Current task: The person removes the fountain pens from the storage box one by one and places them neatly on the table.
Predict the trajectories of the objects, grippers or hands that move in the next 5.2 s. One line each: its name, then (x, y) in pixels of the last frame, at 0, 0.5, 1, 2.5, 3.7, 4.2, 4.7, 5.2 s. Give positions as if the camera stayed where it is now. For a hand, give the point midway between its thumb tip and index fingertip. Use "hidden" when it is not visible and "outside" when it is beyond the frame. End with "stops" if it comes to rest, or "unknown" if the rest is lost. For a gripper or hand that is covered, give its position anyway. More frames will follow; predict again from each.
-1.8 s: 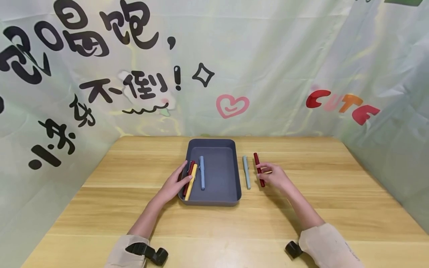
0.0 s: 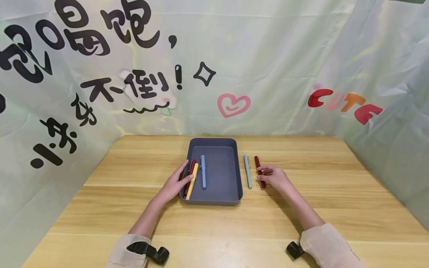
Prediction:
right hand: (261, 174) (261, 175) (261, 175) (262, 175) (262, 170) (254, 168) (241, 166) (227, 167)

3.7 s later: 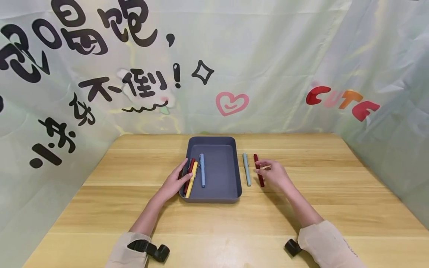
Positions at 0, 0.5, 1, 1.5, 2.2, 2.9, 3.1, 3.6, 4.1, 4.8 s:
right hand: (261, 167) (253, 166) (240, 164) (226, 165) (207, 169) (204, 173) (204, 173) (203, 176) (206, 173) (209, 171)

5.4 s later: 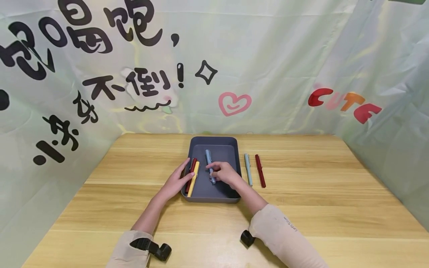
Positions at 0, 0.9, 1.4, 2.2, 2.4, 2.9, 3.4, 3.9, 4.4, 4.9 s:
blue fountain pen: (210, 167) (214, 165) (218, 163) (231, 159) (236, 159) (248, 160) (257, 161) (268, 162) (273, 164) (273, 166)
right hand: (211, 172) (215, 172) (219, 170) (233, 166) (238, 166) (250, 166) (260, 167) (270, 169) (275, 169) (277, 171)

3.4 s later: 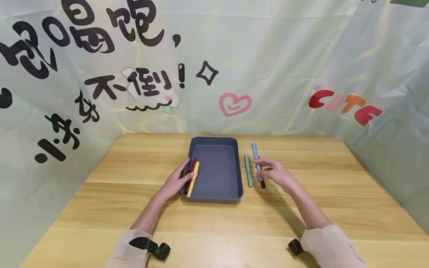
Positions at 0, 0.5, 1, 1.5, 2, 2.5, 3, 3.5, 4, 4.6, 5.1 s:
blue fountain pen: (257, 162) (268, 163) (273, 165) (273, 167) (272, 170) stops
right hand: (260, 168) (270, 170) (275, 170) (277, 172) (276, 174) stops

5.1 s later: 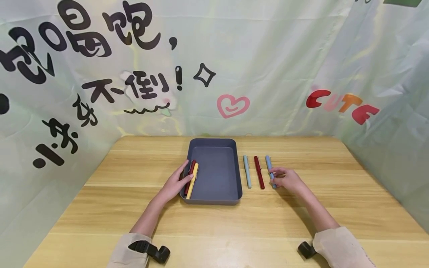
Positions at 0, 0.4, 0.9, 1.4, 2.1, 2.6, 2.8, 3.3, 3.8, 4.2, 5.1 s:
right hand: (274, 176) (274, 176) (274, 177) (275, 174) (271, 169) (255, 167) (247, 167) (224, 171) (208, 174) (197, 177) (193, 185)

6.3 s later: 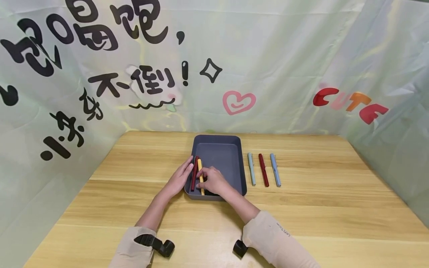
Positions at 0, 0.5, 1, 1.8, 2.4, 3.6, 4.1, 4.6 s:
yellow fountain pen: (201, 177) (208, 175) (208, 175) (208, 175) (213, 172) (235, 164) (246, 163) (256, 163)
right hand: (200, 183) (207, 180) (208, 180) (207, 180) (213, 175) (236, 168) (247, 167) (258, 166)

